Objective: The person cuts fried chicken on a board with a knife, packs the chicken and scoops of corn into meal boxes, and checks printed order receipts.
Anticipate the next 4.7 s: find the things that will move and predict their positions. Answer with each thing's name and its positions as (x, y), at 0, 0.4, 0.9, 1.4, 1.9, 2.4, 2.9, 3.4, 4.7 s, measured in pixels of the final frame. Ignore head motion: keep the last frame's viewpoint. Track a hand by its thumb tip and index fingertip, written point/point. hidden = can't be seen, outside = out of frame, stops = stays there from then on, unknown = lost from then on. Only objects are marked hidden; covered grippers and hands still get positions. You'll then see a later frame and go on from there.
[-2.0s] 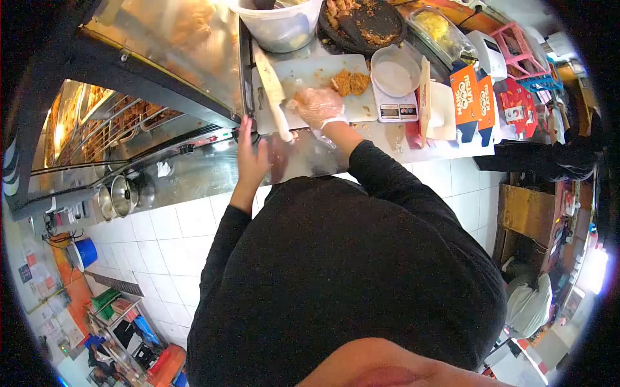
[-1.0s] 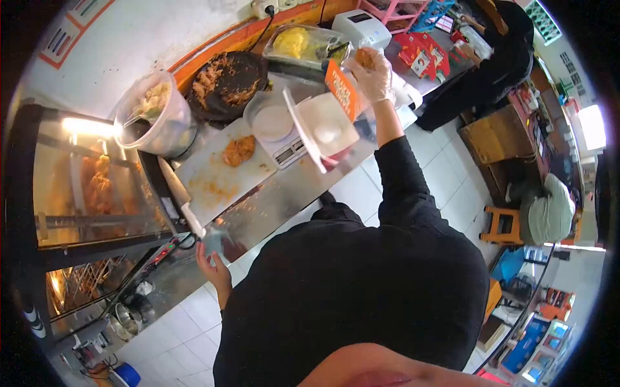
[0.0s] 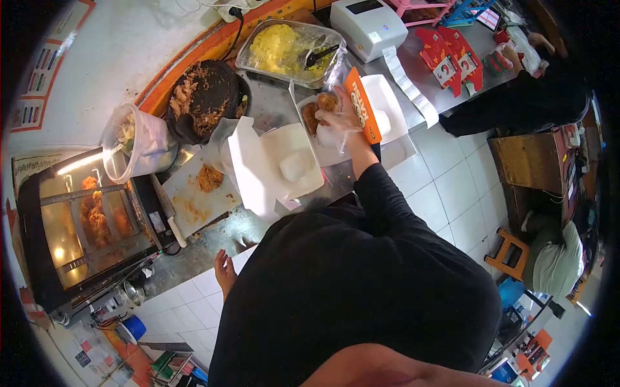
golden sliced fried chicken cutlet: (209, 178) (209, 178) (209, 178) (202, 182) (195, 187) (194, 187) (195, 180) (331, 79) (363, 98)
left hand: (229, 259)/(222, 251) (232, 267)/(226, 260) (232, 273)/(226, 266) (243, 297)/(240, 295) (249, 311)/(248, 309) (217, 303)/(217, 300) (224, 296)/(223, 293) (225, 276)/(223, 274) (292, 257)/(288, 254)
right hand: (318, 115)/(333, 91) (326, 106)/(330, 92) (316, 98)/(316, 89) (181, 199)/(183, 176) (194, 198)/(191, 169) (192, 192)/(192, 176) (192, 187)/(193, 179) (317, 80)/(318, 62) (377, 98)/(376, 92)

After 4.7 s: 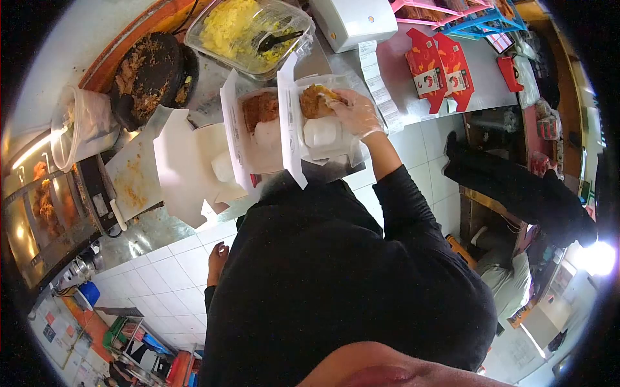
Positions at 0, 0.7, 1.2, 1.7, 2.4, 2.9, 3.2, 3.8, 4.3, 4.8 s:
golden sliced fried chicken cutlet: (316, 101) (324, 100) (333, 108) (331, 106) (322, 103) (317, 106) (305, 106) (243, 150) (311, 105) (313, 102)
right hand: (331, 105)/(334, 95) (336, 106)/(332, 90) (338, 138)/(342, 110) (346, 124)/(343, 109) (339, 94)/(336, 83) (337, 78)/(334, 76) (333, 81)/(323, 81) (156, 50)/(149, 40) (317, 110)/(309, 100) (322, 114)/(320, 109)

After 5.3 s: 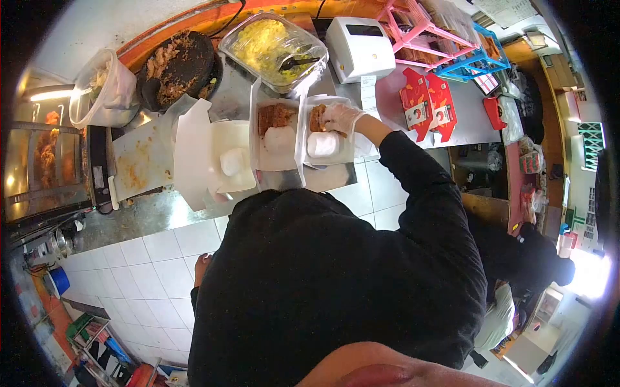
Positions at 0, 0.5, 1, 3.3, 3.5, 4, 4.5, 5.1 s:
golden sliced fried chicken cutlet: (321, 118) (323, 119) (324, 118) (325, 122) (325, 122) (325, 122) (323, 115) (336, 110)
right hand: (327, 130)/(324, 125) (327, 125)/(319, 123) (324, 129)/(318, 126) (324, 118)/(331, 114) (292, 67)/(302, 70) (335, 100)/(336, 97) (317, 117)/(324, 109) (345, 118)/(363, 98)

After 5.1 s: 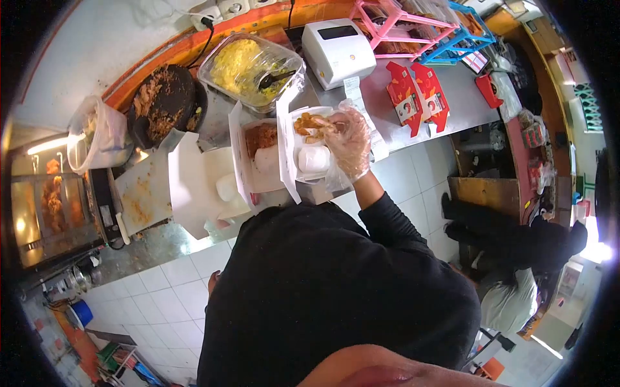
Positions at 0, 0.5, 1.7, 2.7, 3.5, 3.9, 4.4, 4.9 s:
golden sliced fried chicken cutlet: (313, 126) (324, 123) (302, 128) stops
orange-lidded katsu meal box: (314, 145) (314, 145) (314, 145) (309, 143) (313, 136) (312, 134) (314, 134) (323, 136)
left hand: (222, 274)/(221, 271) (215, 267)/(212, 263) (228, 270)/(224, 267) (228, 272)/(224, 271) (189, 227)/(194, 218) (209, 234)/(211, 224) (205, 239)/(205, 229) (191, 242)/(192, 232)
right hand: (324, 131)/(339, 107) (335, 129)/(353, 103) (316, 132)/(312, 127) (313, 157)/(300, 136) (308, 173)/(307, 180) (309, 171)/(311, 178) (309, 175)/(310, 172) (335, 135)/(332, 143)

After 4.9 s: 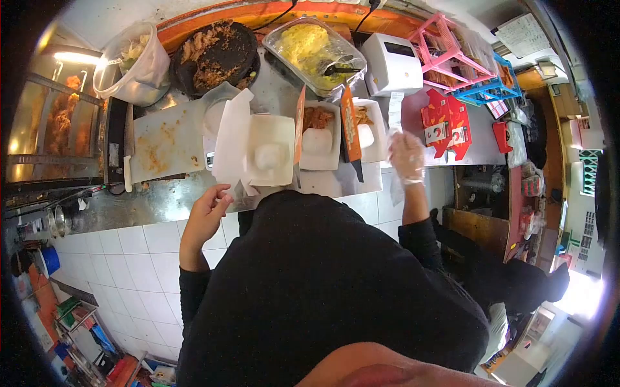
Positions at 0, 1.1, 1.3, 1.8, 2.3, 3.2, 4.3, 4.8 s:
white-handled kitchen knife: (128, 150) (128, 150) (128, 150) (128, 150) (128, 150) (141, 142) (160, 150) (164, 148)
small strip of fried chicken: hidden (332, 105) (341, 107) (331, 101) (145, 143) hidden (159, 152) (159, 152)
left hand: (230, 198)/(230, 188) (183, 193)/(187, 184) (190, 194)/(194, 185) (197, 196)/(198, 187) (131, 209)/(133, 200) (120, 230)/(123, 223) (158, 154)/(158, 151) (158, 154)/(158, 151)
right hand: (395, 135)/(388, 140) (327, 112)/(331, 107) (338, 110)/(348, 98) (338, 104)/(331, 97) (150, 148)/(151, 141) (150, 164)/(153, 146) (172, 166)/(181, 166) (176, 168)/(182, 168)

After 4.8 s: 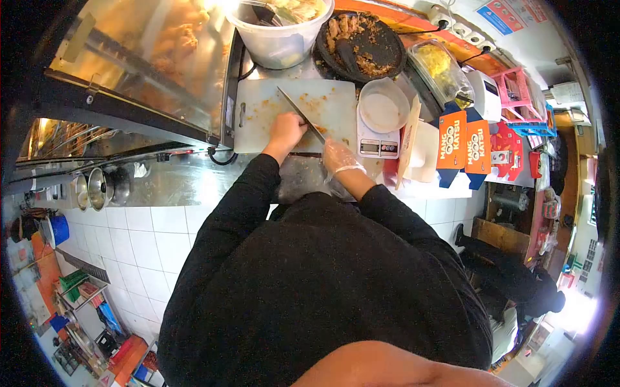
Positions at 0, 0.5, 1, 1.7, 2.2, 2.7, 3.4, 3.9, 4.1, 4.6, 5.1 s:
white-handled kitchen knife: (308, 121) (320, 120) (304, 95) stops
small strip of fried chicken: (306, 124) (292, 134) (294, 126) (296, 134) (297, 140) (303, 141) (416, 135) (472, 138) (470, 137) hidden hidden
left hand: (306, 126)/(303, 122) (282, 129)/(280, 124) (240, 193)/(233, 186) (280, 166)/(273, 159) (262, 190)/(254, 185) (249, 174)/(245, 168) (317, 185)/(311, 182) (320, 191)/(313, 187) (315, 185)/(309, 181) (258, 179)/(253, 174) (223, 192)/(221, 185)
right hand: (326, 147)/(328, 148) (337, 144)/(342, 145) (295, 125)/(292, 120) (400, 128)/(390, 121) (303, 156)/(303, 153) (305, 155)/(305, 153) (452, 139)/(454, 131) (465, 139)/(469, 135) (464, 138)/(466, 136) (471, 135)/(468, 133) (311, 125)/(310, 115)

